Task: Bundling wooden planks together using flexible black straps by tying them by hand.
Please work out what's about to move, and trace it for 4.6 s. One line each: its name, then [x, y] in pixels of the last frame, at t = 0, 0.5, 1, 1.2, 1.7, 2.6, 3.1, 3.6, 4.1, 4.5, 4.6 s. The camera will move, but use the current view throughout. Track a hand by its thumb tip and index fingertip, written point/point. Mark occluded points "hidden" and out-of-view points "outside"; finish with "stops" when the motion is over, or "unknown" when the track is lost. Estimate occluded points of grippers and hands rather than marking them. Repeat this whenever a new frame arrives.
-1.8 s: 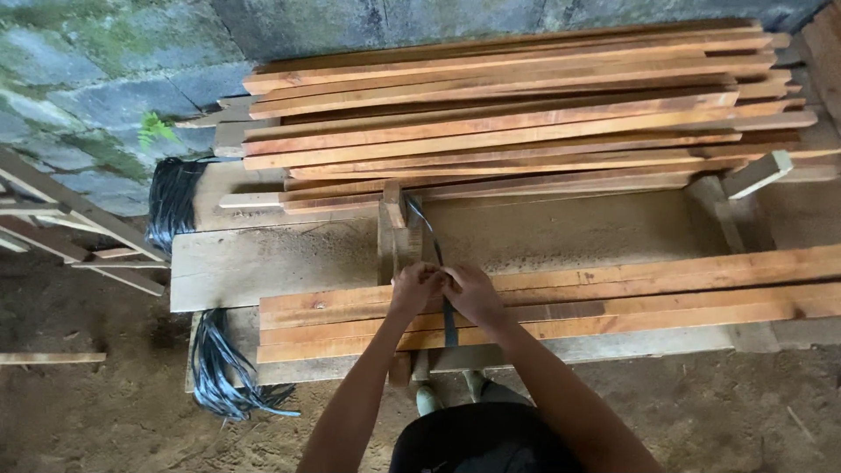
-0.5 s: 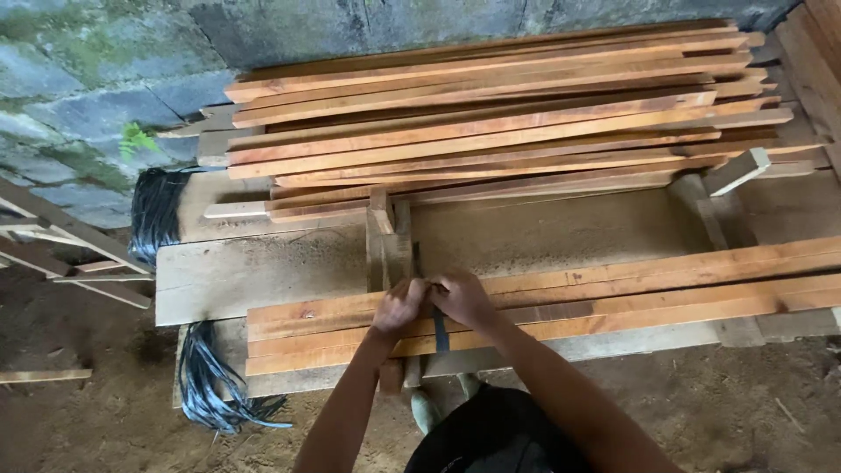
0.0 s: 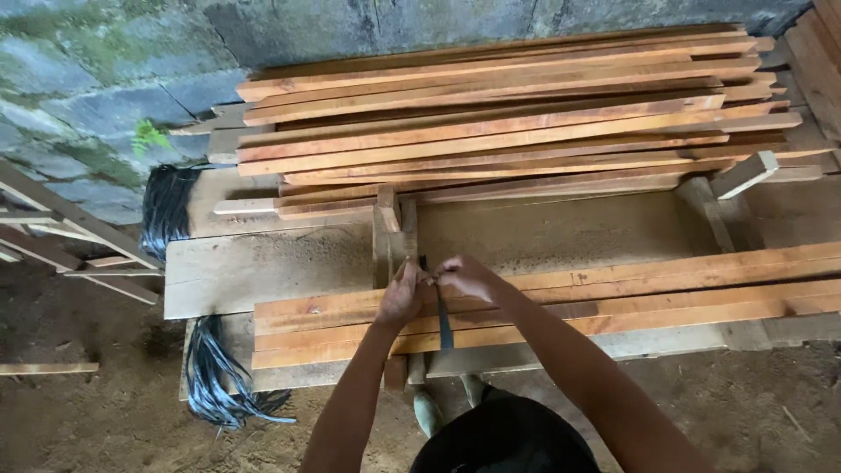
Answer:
left hand: [423, 284]/[418, 272] [432, 283]/[433, 277] [435, 281]/[431, 279] [432, 280]/[429, 278] [433, 294]/[428, 293] [433, 287]/[430, 288] [434, 289]/[428, 291] [434, 285]/[432, 287] [435, 284]/[436, 288] [431, 285]/[429, 289] [431, 286]/[429, 291]
right hand: [436, 281]/[439, 278] [440, 274]/[442, 277] [434, 273]/[435, 277] [436, 273]/[439, 276] [444, 273]/[445, 274] [443, 270]/[450, 275] [437, 265]/[444, 268] [434, 261]/[438, 259] [434, 238]/[437, 246] stops

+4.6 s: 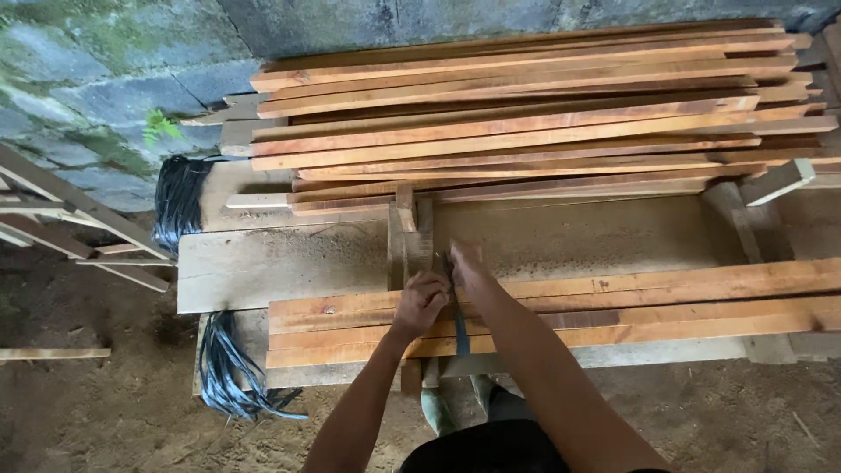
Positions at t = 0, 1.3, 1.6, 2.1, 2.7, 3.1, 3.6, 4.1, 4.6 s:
bundle of wooden planks: [605, 313] [619, 307] [617, 303] [615, 297] [624, 308] [627, 302] [623, 304] [619, 296] [611, 311]
black strap: hidden hidden hidden hidden hidden hidden hidden [223, 374] [280, 379]
left hand: [449, 292]/[446, 297] [415, 315]/[404, 286] [415, 311]/[403, 282] [410, 315]/[401, 282] [361, 338]/[359, 301] [298, 311]/[298, 302] [266, 337]/[256, 339] [220, 354]/[226, 350] [301, 399]/[302, 400]
right hand: [451, 239]/[450, 251] [479, 304]/[492, 292] [477, 302]/[489, 288] [470, 289]/[499, 267] [373, 326]/[412, 303] [392, 324]/[422, 315] [393, 326]/[416, 325] [391, 322]/[414, 319] [358, 356]/[374, 347]

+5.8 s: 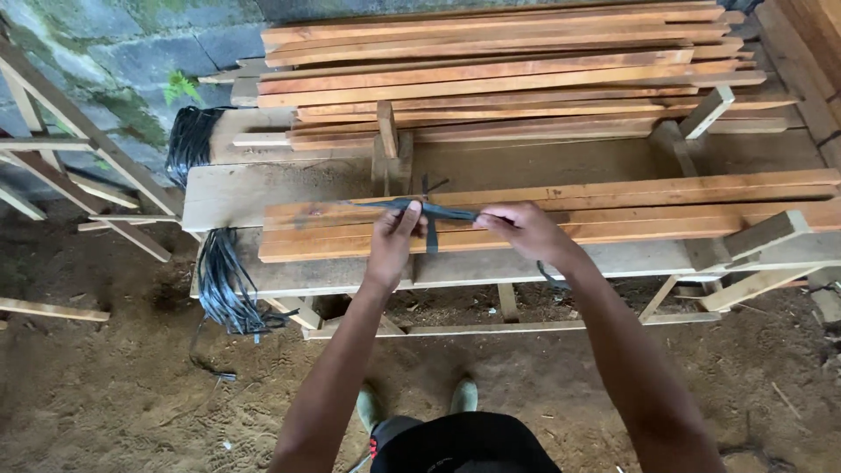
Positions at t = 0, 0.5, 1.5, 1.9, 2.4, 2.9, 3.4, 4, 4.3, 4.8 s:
black strap: [453, 213] [455, 206] [484, 171] [509, 165] [540, 135] [609, 142] [644, 143] [639, 140] [643, 137] [706, 147]
left hand: [415, 202]/[425, 222] [414, 198]/[424, 196] [474, 197]/[477, 190] [477, 158]/[492, 161] [494, 121]/[500, 142] [541, 136]/[544, 146] [585, 126]/[583, 149] [576, 131]/[578, 145] [568, 138]/[570, 146] [558, 157]/[563, 171]
right hand: [484, 222]/[480, 232] [498, 220]/[493, 226] [478, 156]/[464, 171] [500, 132]/[499, 167] [584, 152]/[578, 155] [674, 140]/[662, 146] [680, 131]/[667, 119] [619, 137]/[616, 133] [635, 139]/[633, 135] [680, 146]/[677, 142]

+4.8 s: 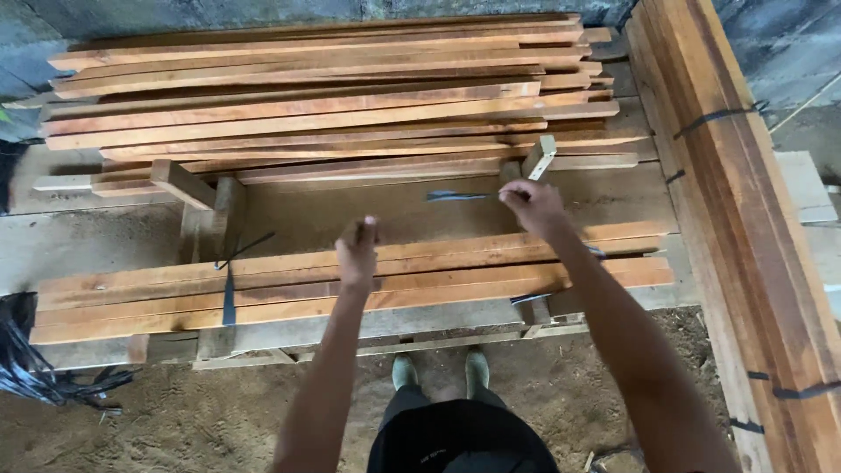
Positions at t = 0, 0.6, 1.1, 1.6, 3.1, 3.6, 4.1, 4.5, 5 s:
black strap: [528, 200] [520, 196] [490, 230] [484, 233] [499, 254] [519, 276] [522, 277] [510, 258] [490, 252]
left hand: [373, 216]/[381, 231] [444, 323]/[453, 325] [462, 308]/[470, 310] [477, 293]/[481, 297] [490, 342]/[491, 327] [520, 351]/[518, 361] [524, 321]/[529, 319] [504, 263]/[511, 249] [486, 209]/[475, 208]
right hand: [502, 199]/[502, 193] [508, 202]/[506, 199] [501, 225]/[492, 224] [495, 229]/[478, 224] [506, 268]/[506, 252] [526, 300]/[519, 286] [518, 290]/[515, 290] [518, 244]/[513, 233] [497, 206]/[496, 204]

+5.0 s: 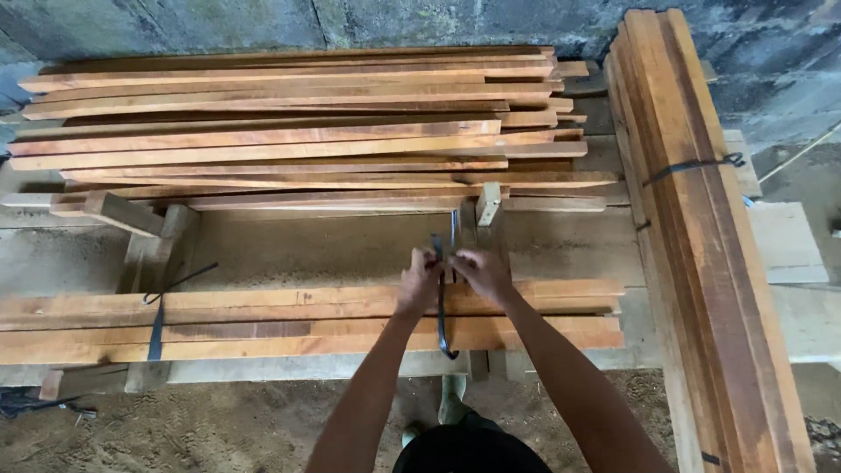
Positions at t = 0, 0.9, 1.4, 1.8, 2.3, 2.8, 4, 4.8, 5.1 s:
left hand: [442, 261]/[432, 258] [446, 260]/[436, 267] [450, 262]/[436, 283] [446, 263]/[439, 274] [432, 271]/[434, 254] [440, 255]/[429, 279] [448, 261]/[438, 270] [446, 257]/[437, 261] [447, 255]/[439, 271]
right hand: [452, 259]/[454, 255] [449, 258]/[448, 254] [463, 254]/[468, 273] [456, 262]/[464, 273] [461, 255]/[465, 268] [457, 259]/[459, 259] [456, 249]/[457, 249] stops

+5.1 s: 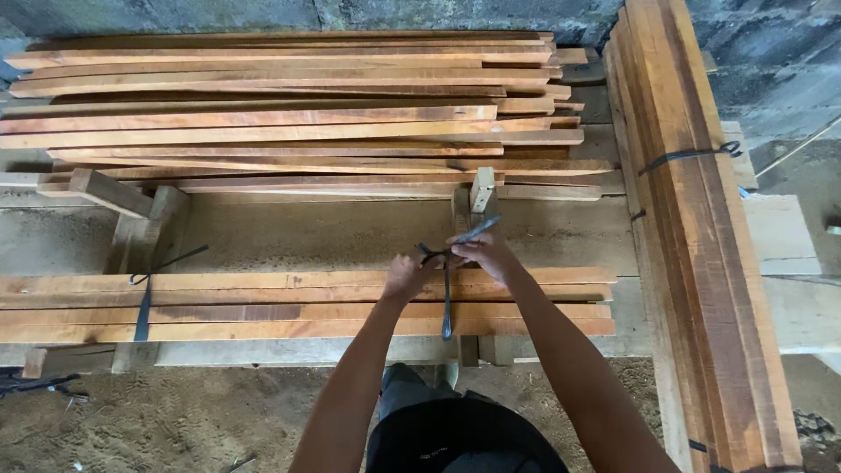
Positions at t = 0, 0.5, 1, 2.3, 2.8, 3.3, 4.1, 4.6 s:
black strap: [447, 286] [448, 287] [450, 289] [449, 303] [447, 295] [445, 302] [438, 307] [437, 308]
left hand: [443, 246]/[434, 262] [444, 252]/[423, 273] [447, 271]/[435, 282] [433, 268]/[448, 276] [435, 281]/[443, 299] [437, 294]/[443, 311] [420, 282]/[424, 299] [431, 299]/[435, 316]
right hand: [451, 249]/[452, 242] [450, 244]/[460, 255] [449, 236]/[459, 244] [449, 229]/[451, 238] [441, 219]/[443, 231] [424, 227]/[429, 245] [413, 225]/[422, 242] [416, 233]/[422, 248]

